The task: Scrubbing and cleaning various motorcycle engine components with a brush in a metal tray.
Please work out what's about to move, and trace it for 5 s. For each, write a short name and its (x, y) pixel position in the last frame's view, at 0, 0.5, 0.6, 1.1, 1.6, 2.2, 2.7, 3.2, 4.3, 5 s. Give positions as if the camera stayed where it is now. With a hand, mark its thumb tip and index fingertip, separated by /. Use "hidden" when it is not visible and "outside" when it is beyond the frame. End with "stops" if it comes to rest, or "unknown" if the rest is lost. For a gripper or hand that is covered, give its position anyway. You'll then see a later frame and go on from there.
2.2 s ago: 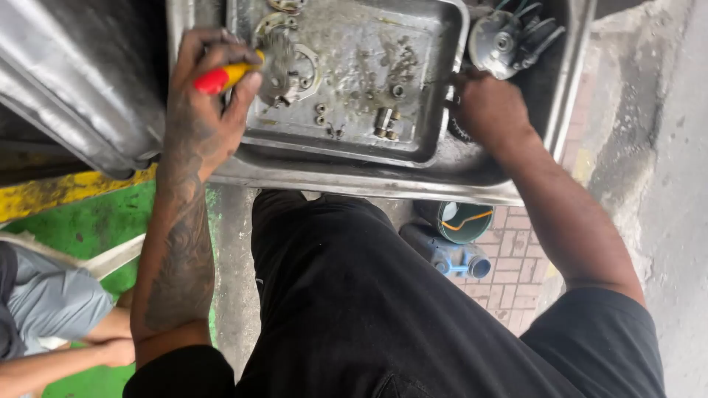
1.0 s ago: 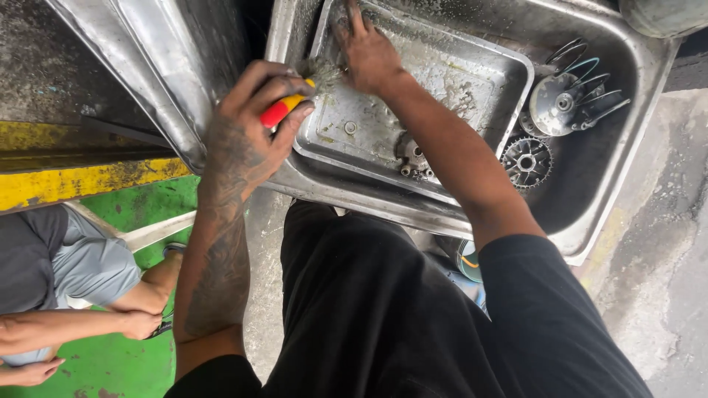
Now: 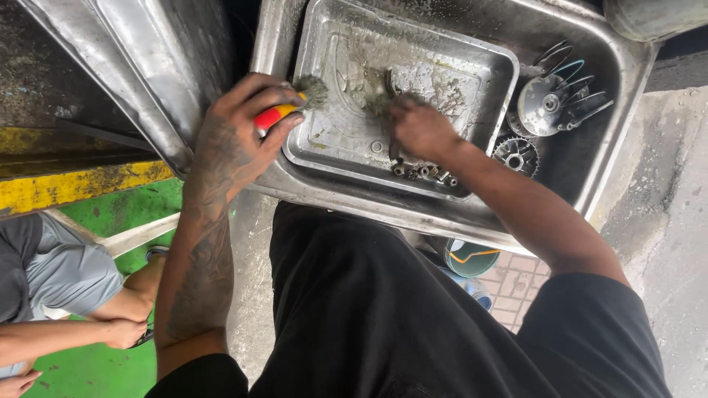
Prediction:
brush with red and yellow handle: (287, 108) (416, 110) (404, 64) (441, 103) (442, 127) (441, 109) (443, 118) (444, 102) (448, 137) (447, 110)
curved metal clutch shoe: (393, 91) (470, 71) (490, 73) (467, 102) (464, 116) (468, 114) (462, 117) (462, 107) (469, 103) (462, 115)
left hand: (301, 120)/(297, 101) (409, 118)/(409, 122) (405, 76)/(404, 76) (438, 103)/(448, 103) (440, 120)/(469, 118) (444, 87)/(450, 89) (455, 104)/(451, 95) (453, 78)/(445, 80) (450, 115)/(452, 120) (455, 106)/(450, 103)
right hand: (399, 146)/(392, 129) (468, 75)/(468, 73) (493, 78)/(482, 74) (475, 67)/(450, 92) (452, 82)/(448, 97) (479, 71)/(452, 114) (471, 74)/(429, 103) (475, 72)/(448, 115) (502, 65)/(443, 79) (500, 80)/(433, 72)

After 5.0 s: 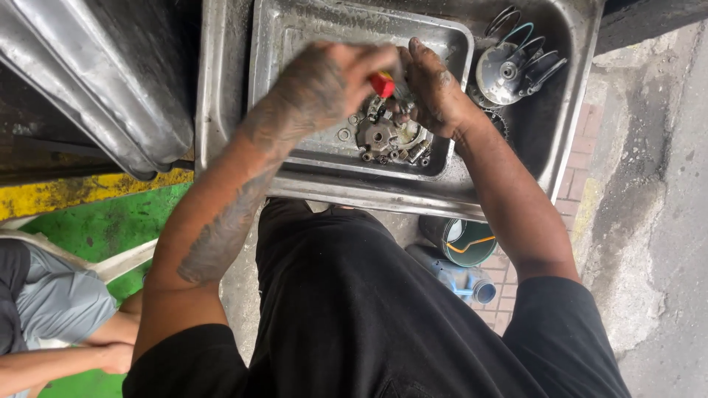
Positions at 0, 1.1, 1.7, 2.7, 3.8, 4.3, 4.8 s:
brush with red and yellow handle: (384, 81) (361, 66) (366, 78) (398, 86) (407, 99) (414, 113) (412, 116)
curved metal clutch shoe: (405, 86) (499, 131) hidden hidden hidden hidden hidden
curved metal clutch shoe: (375, 106) (375, 106) (424, 71) (406, 55) hidden hidden hidden
left hand: (392, 76)/(385, 73) (365, 71)/(368, 71) (378, 96)/(380, 91) (405, 81)/(400, 90) (400, 77)/(405, 74) (405, 96)/(415, 92) (407, 94)/(408, 91)
right hand: (430, 44)/(377, 51) (414, 121)/(410, 100) (422, 67)/(410, 58) (435, 53)/(391, 82) (438, 72)/(391, 91) (425, 59)/(415, 55) (401, 89)/(411, 73)

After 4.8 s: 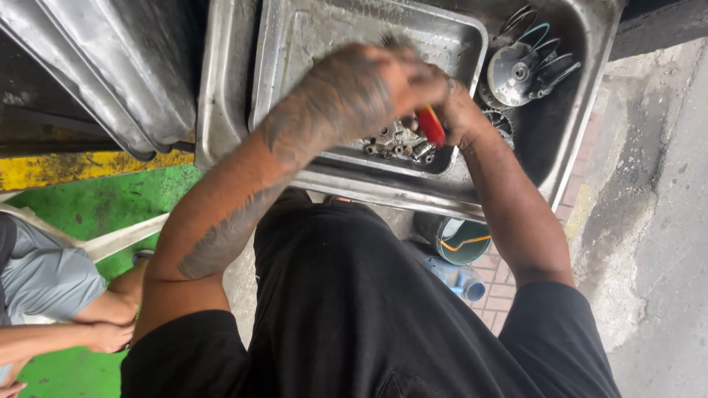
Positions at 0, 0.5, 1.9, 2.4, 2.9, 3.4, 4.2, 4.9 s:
brush with red and yellow handle: (425, 113) (426, 124) (411, 104) (402, 84) (385, 75) (391, 70) (311, 104) (379, 62)
curved metal clutch shoe: hidden hidden (429, 79) (422, 79) (420, 76) (421, 82) (520, 110) (507, 120)
curved metal clutch shoe: (417, 132) (417, 132) (417, 132) (417, 132) (417, 132) (417, 132) (417, 132) (429, 105)
left hand: (421, 89)/(423, 86) (418, 106)/(437, 93) (412, 77)/(415, 94) (393, 68)/(404, 72) (402, 78)/(410, 72) (394, 63)/(398, 63) (320, 104)/(325, 103) (380, 71)/(382, 73)
right hand: (412, 84)/(421, 68) (426, 74)/(415, 65) (453, 46)/(401, 46) (418, 91)/(406, 61) (400, 93)/(409, 52) (429, 50)/(405, 66) (503, 115)/(499, 91) (430, 116)/(432, 114)

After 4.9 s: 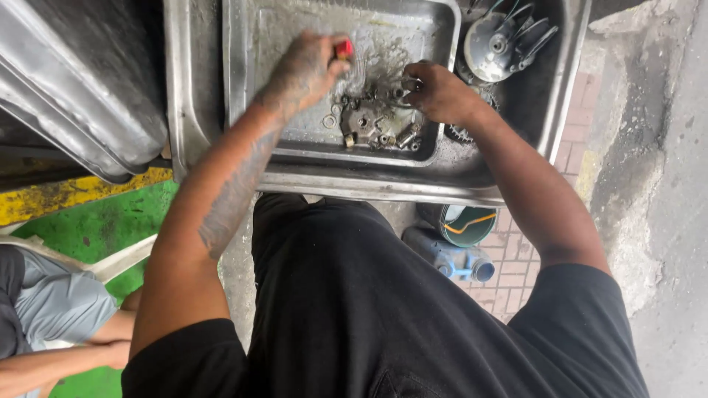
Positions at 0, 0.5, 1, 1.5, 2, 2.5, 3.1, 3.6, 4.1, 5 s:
brush with red and yellow handle: (344, 53) (328, 41) (347, 61) (376, 75) (369, 98) (337, 47) (353, 63) (377, 49) (319, 34) (306, 60)
curved metal clutch shoe: (405, 91) (423, 36) (423, 24) (427, 9) (422, 14) (394, 33) (436, 3) (422, 11) (408, 31) (485, 116)
thin metal ring plate: (396, 94) (395, 47) (398, 41) (399, 8) (384, 15) (380, 28) (391, 21) (394, 24) (381, 49) (275, 36)
left hand: (347, 62)/(349, 64) (337, 33)/(338, 31) (365, 65)/(359, 50) (388, 83)/(385, 78) (371, 94)/(380, 92) (353, 46)/(350, 32) (367, 72)/(361, 65) (385, 55)/(380, 42) (345, 42)/(332, 24) (316, 73)/(319, 66)
right hand: (406, 102)/(407, 100) (399, 56)/(406, 35) (399, 49)/(406, 36) (437, 0)/(412, 6) outside/(414, 24) (383, 58)/(372, 6) outside outside/(357, 18) (403, 7)/(383, 20) (358, 142)/(338, 85)

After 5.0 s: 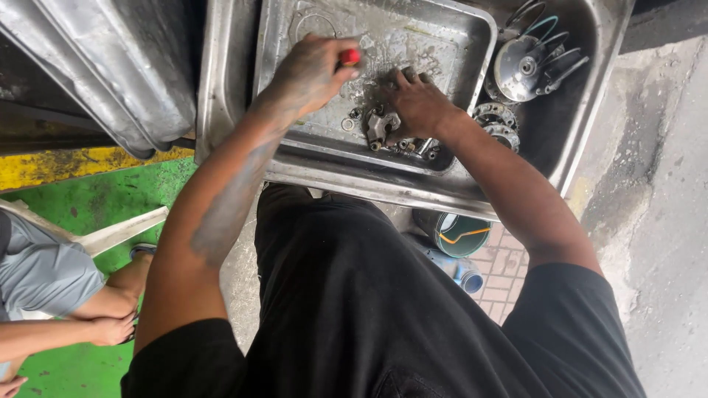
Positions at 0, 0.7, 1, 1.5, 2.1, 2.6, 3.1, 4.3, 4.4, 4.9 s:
brush with red and yellow handle: (350, 59) (429, 90) (427, 81) (422, 63) (427, 67) (411, 55) (394, 52) outside outside (376, 49)
round metal variator ramp plate: (383, 125) (455, 82) (454, 71) (441, 67) (447, 57) (470, 41) (457, 44) (423, 22) (410, 41) (427, 40)
left hand: (357, 73)/(361, 66) (441, 100)/(446, 93) (426, 76)/(442, 80) (412, 55)/(423, 59) (415, 61)/(432, 65) (418, 55)/(419, 53) (405, 54)/(407, 42) (409, 5)/outside (409, 11)/outside (388, 42)/(387, 21)
right hand: (384, 145)/(371, 87) (440, 102)/(440, 85) (432, 93)/(436, 81) (426, 85)/(428, 69) (416, 77)/(430, 65) (471, 73)/(462, 26) (438, 59)/(462, 33) (399, 16)/outside (401, 39)/outside (404, 51)/(414, 18)

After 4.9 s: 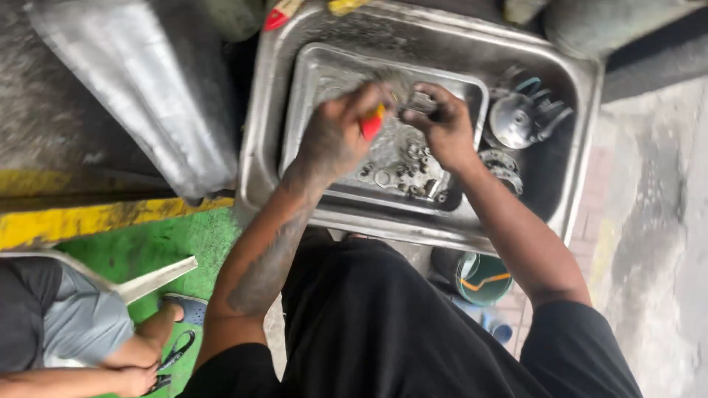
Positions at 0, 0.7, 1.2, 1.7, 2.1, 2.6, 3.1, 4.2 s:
brush with red and yellow handle: (378, 113) (371, 107) (398, 158) (380, 118) (369, 94) (393, 121) (405, 119) (403, 124)
round metal variator ramp plate: (420, 104) (415, 106) (425, 95) (426, 90) (421, 102) (440, 88) (445, 92) (436, 98)
left hand: (388, 108)/(386, 92) (382, 116)/(399, 100) (395, 137)/(398, 141) (380, 104)/(386, 104) (378, 91)/(385, 84) (400, 115)/(401, 112) (408, 116)/(406, 110) (401, 109)/(409, 108)
right hand: (404, 113)/(410, 88) (424, 98)/(424, 86) (428, 94)/(432, 84) (429, 86)/(439, 78) (425, 97)/(431, 88) (436, 109)/(452, 85) (444, 95)/(454, 94) (435, 95)/(439, 94)

